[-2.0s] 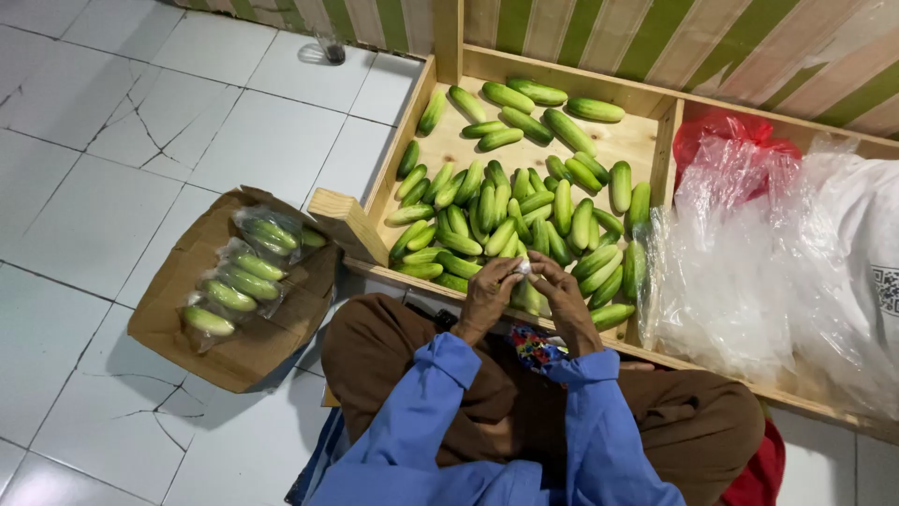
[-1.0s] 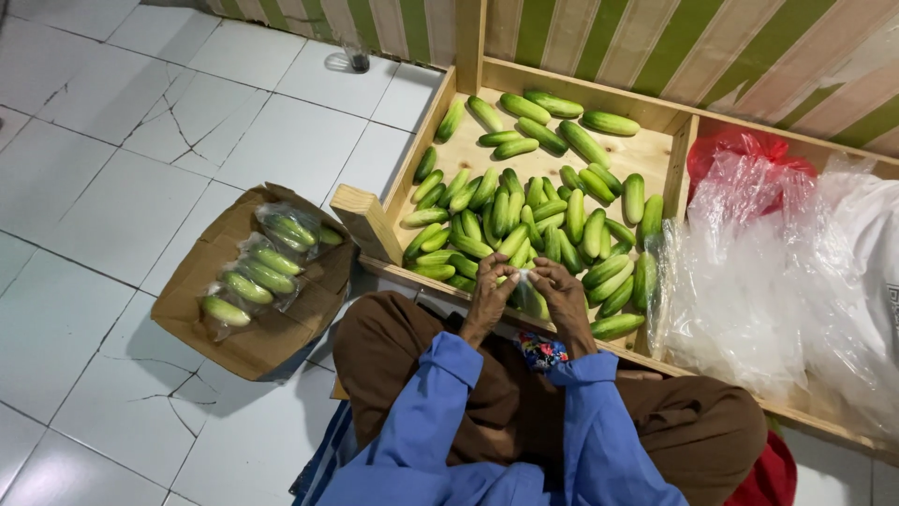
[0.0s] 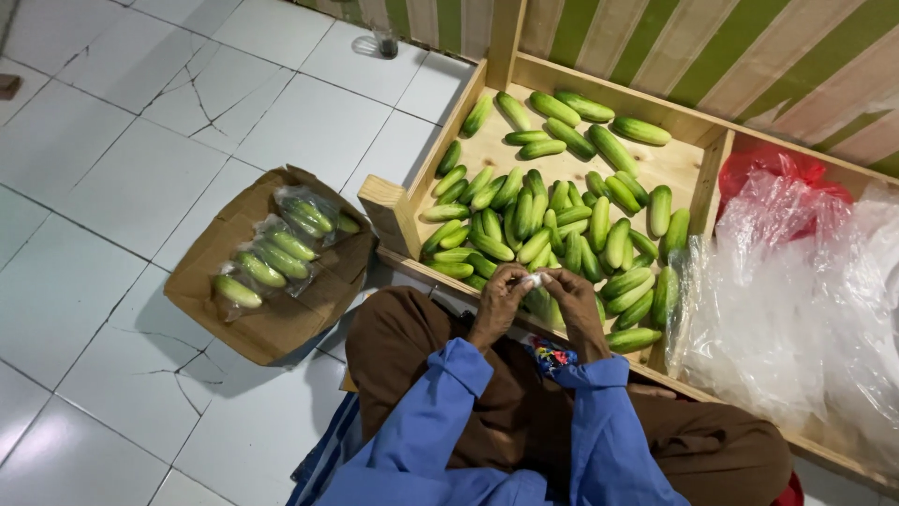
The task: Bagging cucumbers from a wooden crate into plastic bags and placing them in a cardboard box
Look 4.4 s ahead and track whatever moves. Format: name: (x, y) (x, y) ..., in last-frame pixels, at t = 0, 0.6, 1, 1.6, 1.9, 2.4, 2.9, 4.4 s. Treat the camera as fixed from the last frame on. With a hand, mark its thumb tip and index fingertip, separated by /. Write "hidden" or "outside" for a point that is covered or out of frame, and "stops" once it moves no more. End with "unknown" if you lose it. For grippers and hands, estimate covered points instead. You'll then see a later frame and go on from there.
clear bag of cucumbers: (538, 301) (527, 307) (451, 290) (288, 294) (265, 308) (246, 299) hidden (232, 320)
left hand: (532, 281)/(529, 276) (518, 273)/(520, 269) (425, 262)/(427, 257) (251, 270)/(254, 268) (223, 274)/(232, 282) (205, 276)/(187, 282) (214, 284)/(213, 289) (278, 306)/(265, 299)
right hand: (538, 275)/(536, 276) (526, 274)/(528, 276) (486, 293)/(482, 268) (316, 303)/(314, 274) (289, 344)/(274, 315) (292, 340)/(302, 350) (325, 365)/(326, 349) (293, 360)/(292, 343)

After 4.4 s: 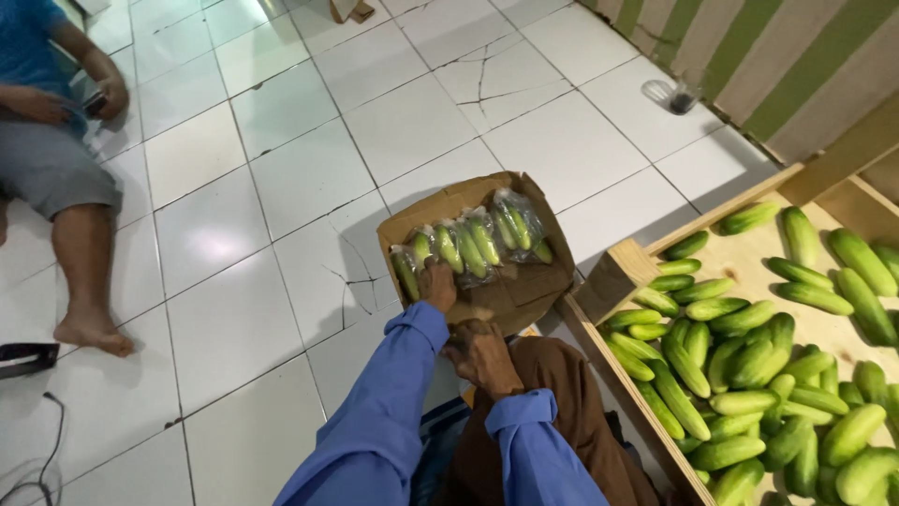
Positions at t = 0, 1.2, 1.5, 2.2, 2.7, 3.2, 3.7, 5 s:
green cucumber: hidden hidden hidden (763, 420) (747, 454) (744, 477) outside outside
left hand: (450, 285)/(443, 273) (736, 409)/(738, 396) (736, 412)/(734, 386) (746, 411)/(748, 385) (755, 440)/(746, 413) (753, 457)/(755, 467) (777, 494)/(782, 484) outside
right hand: (446, 349)/(452, 332) (739, 451)/(754, 447) (781, 435)/(817, 418) (775, 444)/(801, 429) outside outside outside outside

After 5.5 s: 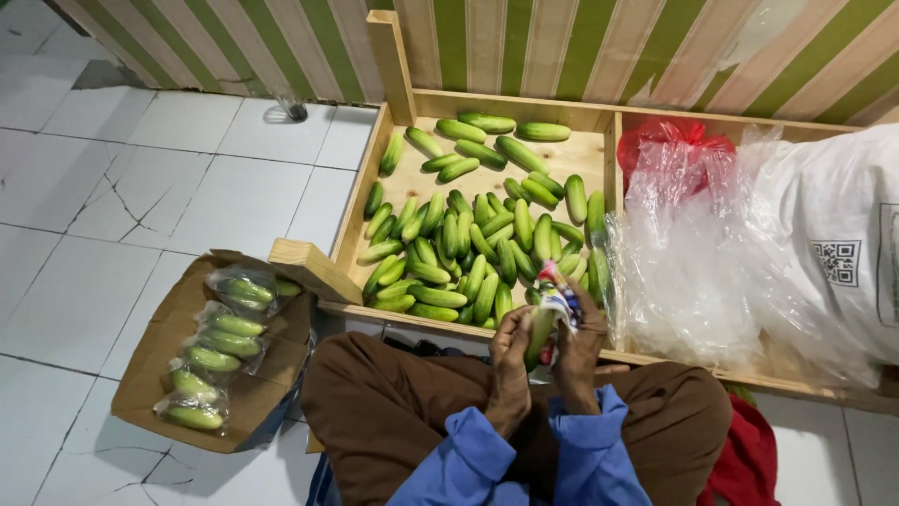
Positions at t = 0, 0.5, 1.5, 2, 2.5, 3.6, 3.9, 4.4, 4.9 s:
green cucumber: (539, 335) (518, 315) (545, 312) (610, 304) (623, 296) (625, 296) (588, 313) (506, 320) (531, 310)
clear plastic bag: hidden hidden hidden hidden hidden (709, 258) (644, 277) (514, 271) (496, 281)
colorful patterned cloth: (558, 299) (532, 337) (536, 377) stops
left hand: (523, 317)/(530, 309) (499, 305)/(520, 300) (535, 301)/(525, 293) (618, 314)/(614, 290) (638, 301)/(627, 290) (638, 288)/(635, 281) (585, 271)/(612, 287) (499, 290)/(505, 292) (482, 290)/(488, 305)
right hand: (550, 306)/(555, 279) (532, 341)/(522, 355) (560, 327)/(564, 309) (630, 290)/(624, 282) (713, 259)/(751, 245) (716, 247)/(726, 244) (646, 295)/(638, 285) (496, 328)/(505, 308) (517, 308)/(522, 302)

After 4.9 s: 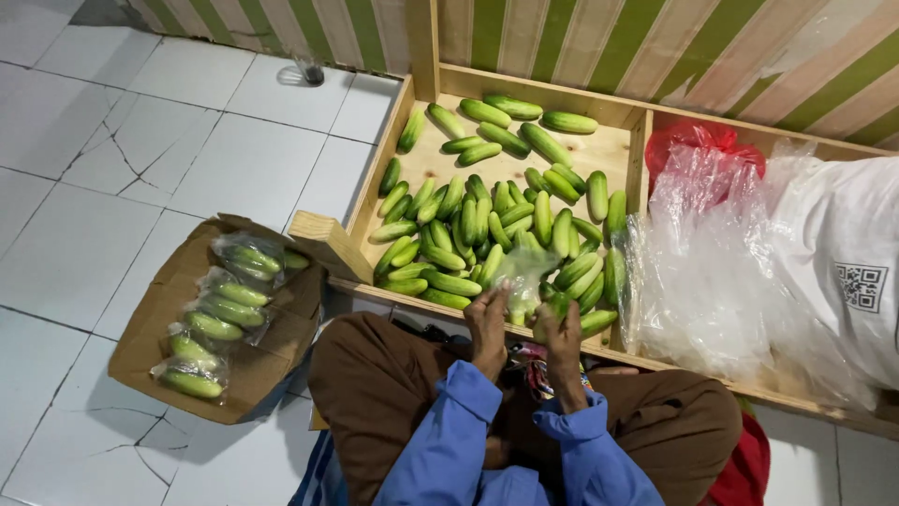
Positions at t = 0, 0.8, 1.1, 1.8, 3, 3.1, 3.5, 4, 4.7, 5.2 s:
green cucumber: (558, 309) (578, 306) (589, 299) (578, 291) (552, 304) (553, 303) (557, 306) (553, 306) (554, 301) (536, 315)
clear plastic bag: (523, 275) (538, 298) (546, 284) (558, 287) (556, 297) (557, 297) (562, 299) (558, 301) (555, 295) (540, 313)
left hand: (507, 284)/(511, 299) (545, 303)/(536, 314) (534, 298)/(537, 288) (544, 273)/(545, 278) (554, 298)/(544, 275) (553, 288)/(549, 282) (556, 283)/(557, 286) (555, 287)/(547, 288) (561, 276)/(541, 287) (564, 291)/(551, 289)
right hand: (544, 306)/(547, 300) (554, 305)/(564, 289) (561, 294)/(572, 287) (584, 305)/(599, 277) (571, 297)/(569, 288) (581, 297)/(582, 287) (596, 288)/(594, 280) (578, 291)/(584, 285) (563, 292)/(569, 282) (561, 306)/(564, 292)

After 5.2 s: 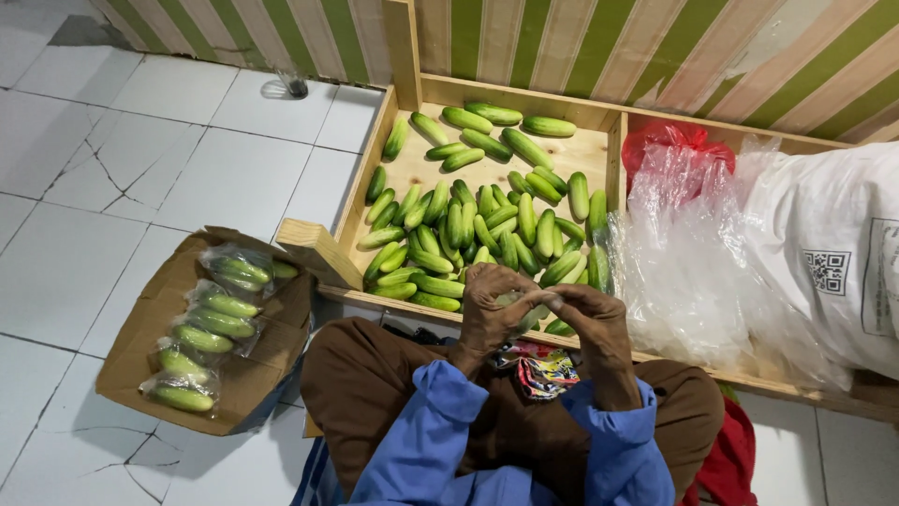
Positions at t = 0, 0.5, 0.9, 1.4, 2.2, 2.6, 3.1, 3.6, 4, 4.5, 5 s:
green cucumber: (523, 312) (527, 315) (539, 322) (529, 325) (517, 338) (520, 344) (515, 283) (525, 297) (521, 302) (515, 312) (510, 322)
clear plastic bag: (527, 309) (533, 312) (543, 318) (531, 322) (519, 335) (523, 340) (515, 283) (521, 303) (519, 306) (515, 320) (509, 318)
left hand: (548, 287)/(536, 286) (550, 302)/(546, 291) (550, 302)/(555, 298) (545, 302)/(543, 294) (544, 314)/(543, 309) (544, 314)/(540, 316) (503, 289)/(514, 306) (515, 320)/(515, 323) (514, 325)/(518, 323) (505, 316)/(518, 309) (505, 308)/(510, 300)
right hand: (547, 302)/(549, 289) (553, 299)/(561, 291) (562, 306)/(563, 298) (547, 314)/(555, 307) (547, 314)/(551, 306) (542, 323)/(547, 311) (529, 289)/(535, 281) (517, 343)/(513, 340) (520, 346)/(514, 340) (520, 321)/(515, 313) (515, 305)/(523, 298)

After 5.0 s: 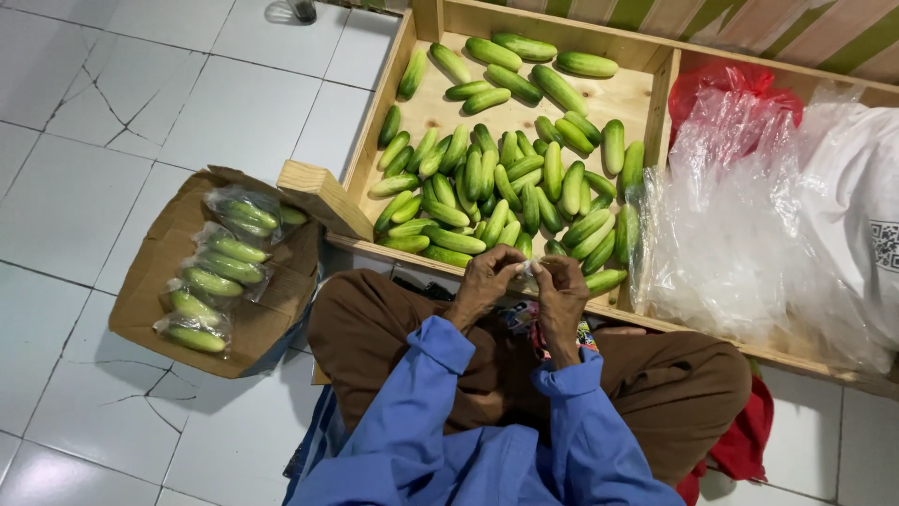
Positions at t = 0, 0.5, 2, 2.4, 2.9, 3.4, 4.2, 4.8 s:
green cucumber: (525, 281) (518, 276) (521, 266) (504, 270) (470, 268) (378, 273) (255, 279) (310, 248)
clear plastic bag: (525, 277) (520, 270) (517, 260) (505, 262) (470, 262) (375, 270) (255, 269) (314, 243)
left hand: (522, 266)/(527, 258) (521, 254)/(520, 249) (506, 246)/(514, 248) (503, 245)/(491, 228) (469, 252)/(469, 242) (355, 252)/(361, 243) (200, 280)/(205, 282) (285, 234)/(283, 233)
right hand: (532, 263)/(542, 257) (525, 267)/(526, 257) (508, 260)/(514, 244) (502, 258)/(509, 249) (475, 255)/(481, 246) (372, 296)/(374, 241) (279, 287)/(283, 238) (316, 276)/(323, 259)

